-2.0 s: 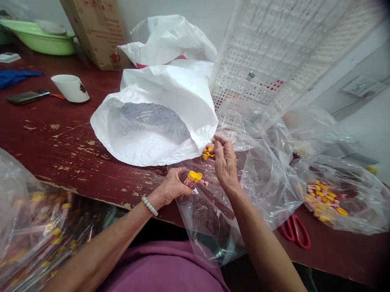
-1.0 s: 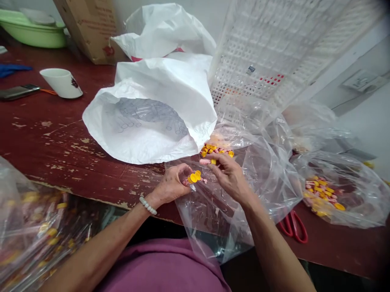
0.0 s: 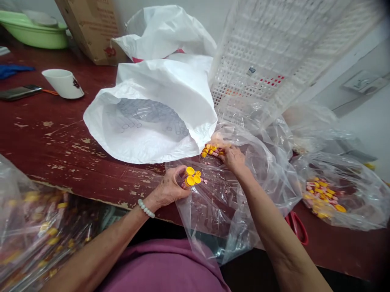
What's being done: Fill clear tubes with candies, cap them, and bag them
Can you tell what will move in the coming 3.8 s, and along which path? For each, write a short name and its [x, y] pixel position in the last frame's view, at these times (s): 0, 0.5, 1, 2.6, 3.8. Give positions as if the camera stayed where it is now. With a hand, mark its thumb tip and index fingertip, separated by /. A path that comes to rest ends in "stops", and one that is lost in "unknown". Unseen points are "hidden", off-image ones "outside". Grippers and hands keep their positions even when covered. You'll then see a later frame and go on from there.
bunch of clear tubes: [189, 178] [191, 177] [194, 183] hidden hidden
yellow cap with pink candy: [221, 152] [221, 158] [199, 179] hidden hidden
left hand: [191, 190]/[190, 182] [187, 187]/[189, 182] [189, 192]/[195, 187] outside [158, 128]/[167, 129]
right hand: [219, 155]/[223, 152] [220, 157]/[218, 155] [208, 175]/[204, 174] [166, 179]/[162, 167] [183, 135]/[176, 134]

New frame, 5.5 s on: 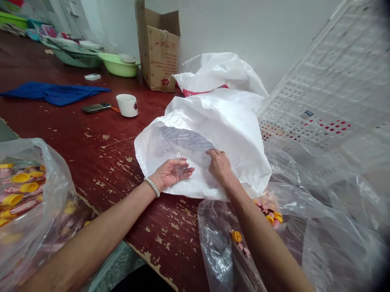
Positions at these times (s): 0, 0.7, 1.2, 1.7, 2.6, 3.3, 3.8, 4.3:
bunch of clear tubes: [181, 169] [187, 168] [185, 170] [197, 195] [237, 241] [238, 238] [243, 245] [253, 257]
yellow cap with pink candy: hidden hidden hidden hidden [287, 239] [250, 237] [259, 248] [269, 263]
yellow cap with pink candy: hidden hidden hidden hidden hidden hidden [294, 229] [263, 249]
left hand: [186, 164]/[185, 161] [196, 170]/[192, 162] [194, 175]/[188, 166] [209, 210]/[199, 187] [256, 274]/[244, 240] [254, 267]/[238, 232] [255, 272]/[246, 241] [262, 287]/[256, 253]
right hand: [211, 161]/[204, 155] [202, 162]/[198, 154] [195, 167]/[198, 160] [226, 202]/[224, 189] [291, 243]/[287, 241] [265, 250]/[268, 222] [290, 231]/[291, 219] [246, 290]/[266, 249]

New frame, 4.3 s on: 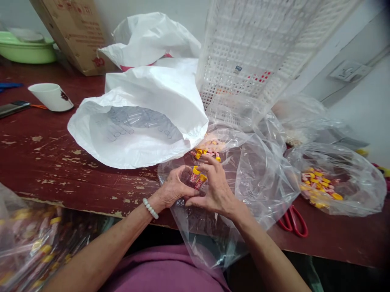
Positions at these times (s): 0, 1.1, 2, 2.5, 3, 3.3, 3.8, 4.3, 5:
bunch of clear tubes: [193, 178] [194, 183] [189, 176] [184, 176] [189, 177] [191, 176] [187, 177] [158, 182] outside
yellow cap with pink candy: hidden [206, 168] [185, 168] [180, 167] [187, 169] hidden hidden hidden hidden
yellow cap with pink candy: hidden hidden hidden hidden [223, 154] [192, 171] hidden hidden hidden
left hand: [198, 192]/[195, 176] [197, 195]/[200, 181] [195, 190]/[194, 176] [192, 188]/[188, 176] [195, 190]/[192, 177] [196, 195]/[197, 180] [194, 194]/[196, 176] [174, 195]/[173, 184] outside
right hand: [188, 197]/[197, 169] [203, 172]/[198, 161] [199, 175]/[196, 164] unknown

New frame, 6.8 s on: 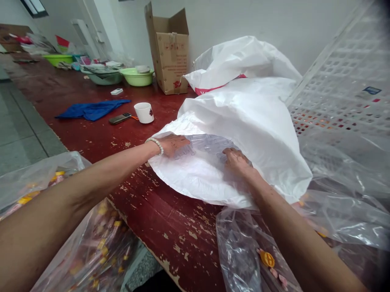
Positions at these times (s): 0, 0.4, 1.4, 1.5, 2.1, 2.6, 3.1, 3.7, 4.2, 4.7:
bunch of clear tubes: hidden hidden [200, 168] [202, 171] [194, 183] [217, 225] [266, 258] [262, 253] [254, 243] [270, 268]
yellow cap with pink candy: hidden hidden hidden hidden hidden hidden [333, 265] [274, 256] [266, 248] [286, 284]
yellow cap with pink candy: hidden hidden hidden hidden hidden hidden hidden hidden [301, 218] [308, 276]
right hand: [230, 162]/[224, 153] [231, 162]/[225, 152] [210, 171]/[209, 158] [206, 174]/[205, 162] [200, 187]/[197, 173] [319, 237]/[311, 233] [339, 271]/[332, 269] [320, 260]/[304, 243] [305, 226]/[298, 215] [313, 291]/[308, 281]

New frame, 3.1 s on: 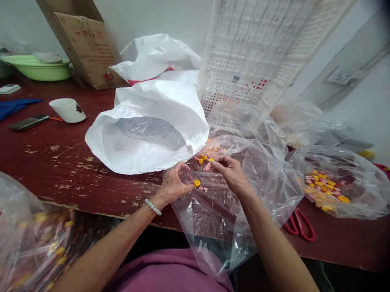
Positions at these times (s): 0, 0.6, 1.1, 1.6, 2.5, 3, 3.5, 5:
bunch of clear tubes: [185, 175] [183, 174] [181, 173] [189, 180] [177, 173] [183, 175] [189, 177] [185, 178]
yellow cap with pink candy: [210, 162] [189, 173] [187, 172] [196, 183] [183, 174] [188, 176] hidden hidden
yellow cap with pink candy: hidden hidden [213, 156] [199, 170] [178, 168] [184, 169] hidden hidden
left hand: [194, 185]/[189, 172] [192, 186]/[185, 171] [189, 183]/[183, 169] [195, 188]/[190, 174] [186, 186]/[181, 170] [187, 187]/[185, 172] [192, 190]/[190, 176] [187, 190]/[186, 179]
right hand: [209, 162]/[212, 165] [211, 166]/[208, 164] [214, 159]/[212, 156] [199, 174]/[200, 173] [216, 159]/[212, 158] [213, 159]/[214, 158] [201, 179]/[190, 170] [187, 177]/[184, 167]

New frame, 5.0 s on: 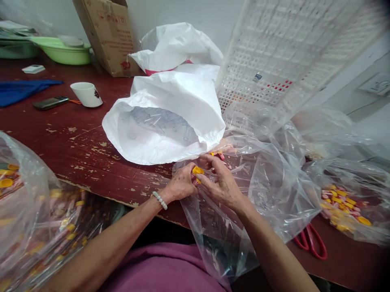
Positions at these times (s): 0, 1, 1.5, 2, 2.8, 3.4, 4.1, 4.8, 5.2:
bunch of clear tubes: [196, 174] [71, 170] hidden hidden hidden hidden hidden hidden hidden
bunch of clear tubes: hidden hidden hidden hidden [165, 136] [123, 129] [134, 141] [134, 141] [146, 142]
left hand: [197, 187]/[197, 176] [89, 186]/[80, 167] unknown
right hand: [201, 174]/[199, 164] [139, 197]/[136, 156] [170, 157]/[165, 151] [184, 136]/[183, 134] [169, 140]/[168, 135] [180, 129]/[173, 124] [164, 129]/[158, 124] [163, 132]/[159, 130] [151, 143]/[150, 134]

